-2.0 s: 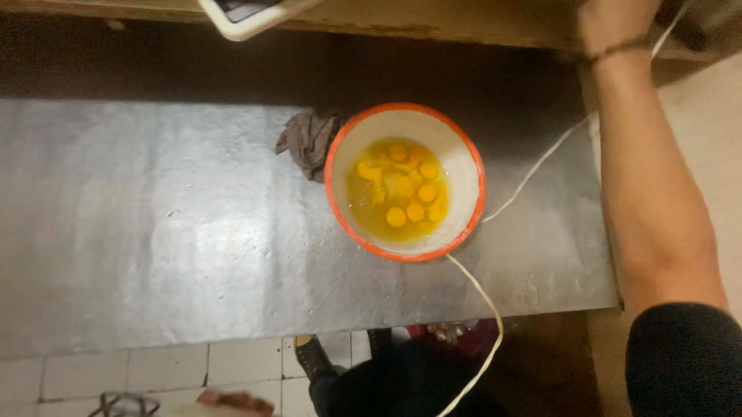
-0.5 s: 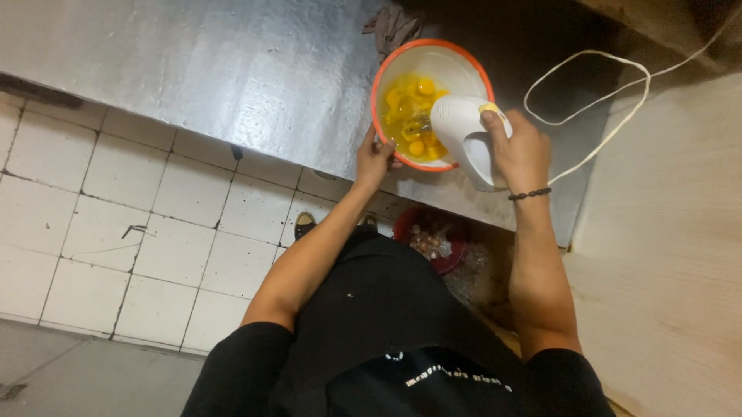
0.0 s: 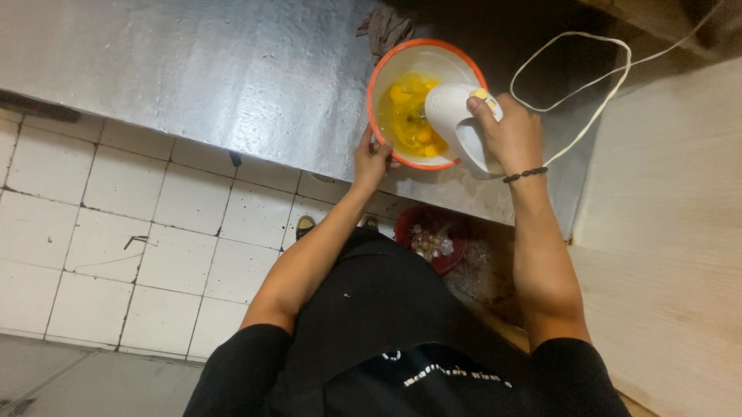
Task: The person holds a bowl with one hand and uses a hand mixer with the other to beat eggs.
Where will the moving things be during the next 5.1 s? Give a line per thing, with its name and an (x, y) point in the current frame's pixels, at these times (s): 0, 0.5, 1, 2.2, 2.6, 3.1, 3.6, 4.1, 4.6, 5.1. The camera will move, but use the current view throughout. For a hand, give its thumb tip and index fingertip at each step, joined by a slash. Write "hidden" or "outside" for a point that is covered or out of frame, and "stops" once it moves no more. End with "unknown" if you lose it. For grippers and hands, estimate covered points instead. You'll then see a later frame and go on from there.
white bowl with orange rim: (427, 104) (425, 105) (431, 106) (431, 106) (431, 106) (431, 106) (431, 106) (428, 104) (272, 157) (344, 116)
white electric hand mixer: (461, 122) (460, 120) (462, 130) (450, 148) (475, 118) (466, 103) (456, 65) (445, 62) (234, 132) (354, 85)
left hand: (389, 140)/(370, 123) (387, 140)/(369, 123) (388, 26)/outside (362, 63)/(355, 13) (311, 153)/(308, 139) (386, 195)/(380, 185) (401, 146)/(389, 128) (388, 137)/(377, 111) (276, 213)/(245, 203) (321, 167)/(293, 162)
right hand: (472, 99)/(490, 118) (461, 115)/(488, 115) (468, 137)/(485, 137) (451, 159)/(474, 152) (467, 125)/(490, 114) (461, 114)/(480, 100) (450, 76)/(467, 67) (440, 71)/(456, 66) (238, 142)/(244, 119) (351, 86)/(358, 70)

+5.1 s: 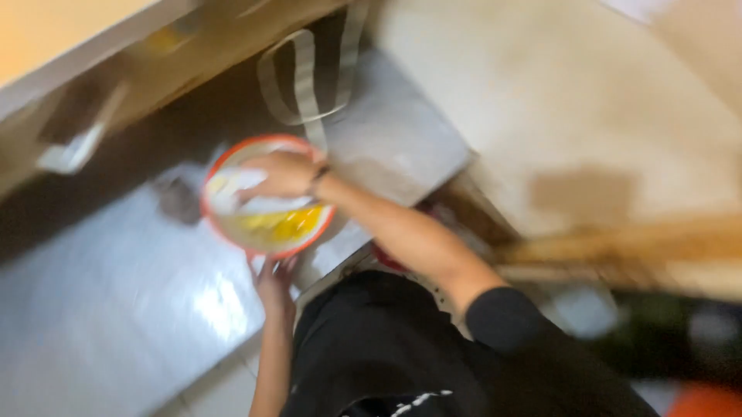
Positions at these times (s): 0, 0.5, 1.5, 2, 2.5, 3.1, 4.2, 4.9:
white bowl with orange rim: (269, 197) (323, 145) (345, 142) (334, 161) (329, 152) (328, 145) stops
white electric hand mixer: (238, 190) (320, 145) (256, 111) (301, 126) (307, 138) (324, 154) (318, 151) (396, 151)
left hand: (271, 254)/(248, 261) (305, 198)/(286, 189) (310, 192)/(320, 177) (345, 236)/(335, 219) (306, 193)/(280, 181) (301, 196)/(278, 184) (294, 191)/(273, 179) (294, 191)/(274, 179)
right hand: (230, 197)/(238, 172) (330, 150)/(337, 129) (253, 73)/(251, 73) (227, 124)/(236, 108) (281, 130)/(274, 87) (333, 168)/(348, 140) (326, 163)/(337, 136) (406, 163)/(423, 142)

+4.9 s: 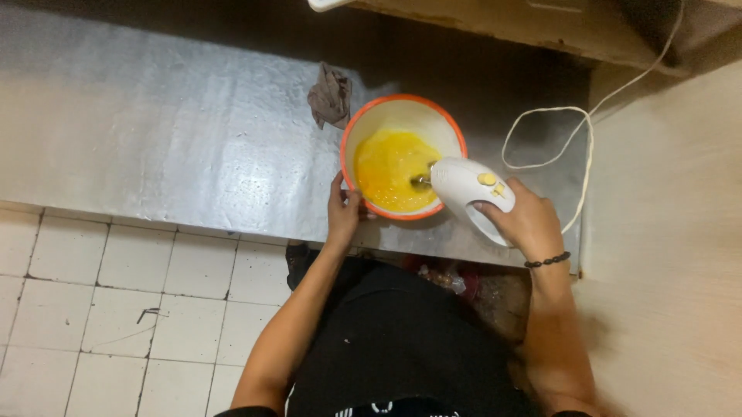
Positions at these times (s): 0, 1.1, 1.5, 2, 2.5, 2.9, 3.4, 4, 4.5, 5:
white bowl with orange rim: (403, 156) (402, 163) (389, 166) (389, 170) (386, 172) stops
white electric hand mixer: (471, 192) (476, 214) (457, 234) (462, 214) (456, 201) (457, 225) (454, 242) (449, 248) (453, 221) (437, 185)
left hand: (357, 189)/(341, 171) (346, 167)/(341, 154) (334, 144)/(331, 133) (338, 142)/(339, 130) (334, 147)/(332, 136) (325, 154)/(323, 145) (326, 155)/(324, 142) stops
right hand: (478, 207)/(499, 194) (482, 230)/(504, 218) (463, 254)/(482, 237) (465, 231)/(487, 217) (458, 217)/(482, 203) (459, 243)/(482, 230) (459, 266)/(479, 248) (454, 275)/(475, 256) (455, 244)/(479, 229) (437, 201)/(465, 189)

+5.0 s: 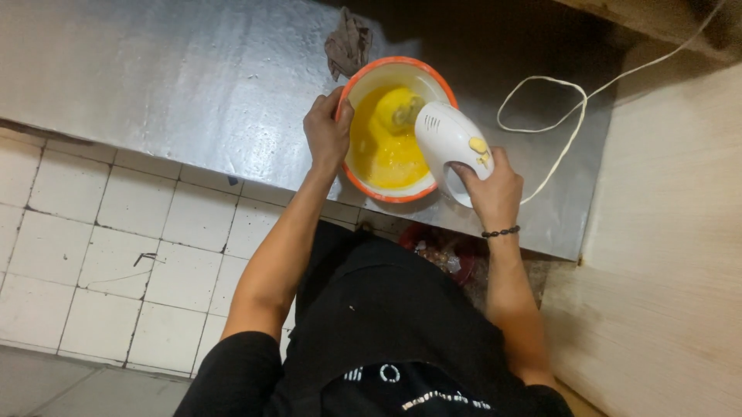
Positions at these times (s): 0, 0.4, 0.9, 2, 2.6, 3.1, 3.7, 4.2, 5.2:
white bowl with orange rim: (397, 129) (390, 129) (390, 129) (396, 138) (390, 134) (398, 140) (371, 107) (376, 108) (381, 111)
white electric hand mixer: (452, 146) (458, 170) (458, 204) (470, 159) (452, 133) (401, 132) (424, 189) (432, 198) (441, 199)
left hand: (345, 98)/(343, 88) (335, 107)/(332, 96) (334, 112)/(331, 101) (338, 118)/(338, 110) (332, 118)/(331, 110) (342, 111)/(341, 107) (323, 65)/(324, 58) (338, 55)/(342, 47) (343, 58)/(343, 52)
right hand: (450, 162)/(480, 154) (459, 187)/(486, 179) (457, 220)/(485, 215) (475, 176)/(501, 166) (454, 148)/(483, 137) (403, 152)/(429, 137) (424, 207)/(451, 204) (434, 223)/(458, 213) (481, 203)/(463, 227)

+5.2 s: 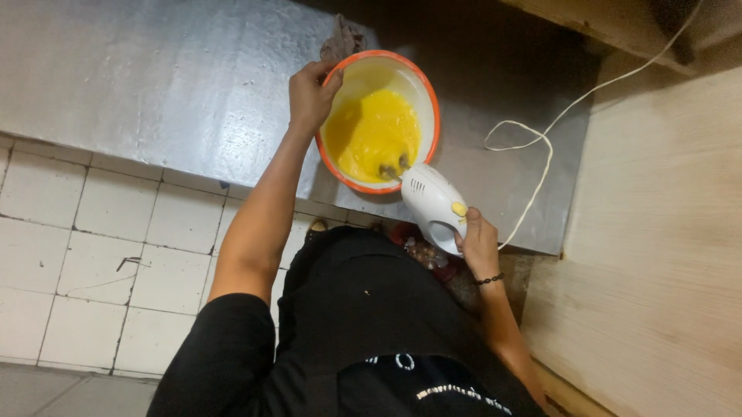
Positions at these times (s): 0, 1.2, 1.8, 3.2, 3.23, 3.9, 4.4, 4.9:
white bowl with orange rim: (378, 122) (389, 132) (389, 133) (349, 55) (347, 56) (365, 93) (364, 113) (395, 137)
white electric hand mixer: (436, 205) (452, 203) (443, 216) (395, 145) (394, 145) (417, 168) (430, 196) (458, 207)
left hand: (342, 71)/(341, 64) (354, 83)/(355, 76) (352, 87)/(352, 79) outside outside (333, 56)/(334, 51) (338, 111)/(311, 91) (351, 139)/(343, 119)
right hand: (474, 209)/(457, 231) (491, 208)/(474, 235) (484, 221)/(465, 252) (422, 154)/(414, 160) (420, 153)/(413, 159) (425, 184)/(439, 177) (439, 212)/(459, 195) (465, 227)/(489, 213)

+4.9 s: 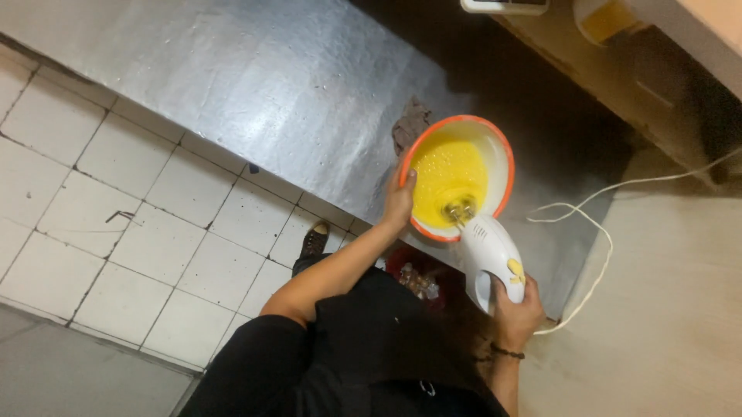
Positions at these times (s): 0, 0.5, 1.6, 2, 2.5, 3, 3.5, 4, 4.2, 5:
white bowl with orange rim: (456, 178) (440, 158) (422, 128) (422, 126) (422, 126) (421, 128) (414, 126) (420, 127) stops
white electric hand mixer: (492, 257) (472, 237) (459, 213) (451, 217) (445, 215) (451, 214) (460, 214) (454, 216) (449, 215) (443, 219)
left hand: (415, 169)/(409, 147) (397, 154)/(392, 134) (349, 134)/(346, 122) (393, 176)/(364, 152) (374, 192)/(354, 146) (392, 185)/(372, 140) (392, 181)/(373, 141) (392, 180)/(371, 140) (390, 180)/(370, 138) (388, 178)/(369, 133)
right hand: (495, 278)/(519, 271) (476, 251)/(502, 243) (460, 231)/(480, 225) (452, 235)/(471, 231) (443, 229)/(469, 228) (446, 235)/(470, 234) (457, 243)/(479, 231) (453, 238)/(473, 224) (445, 235)/(470, 224) (442, 238)/(466, 230)

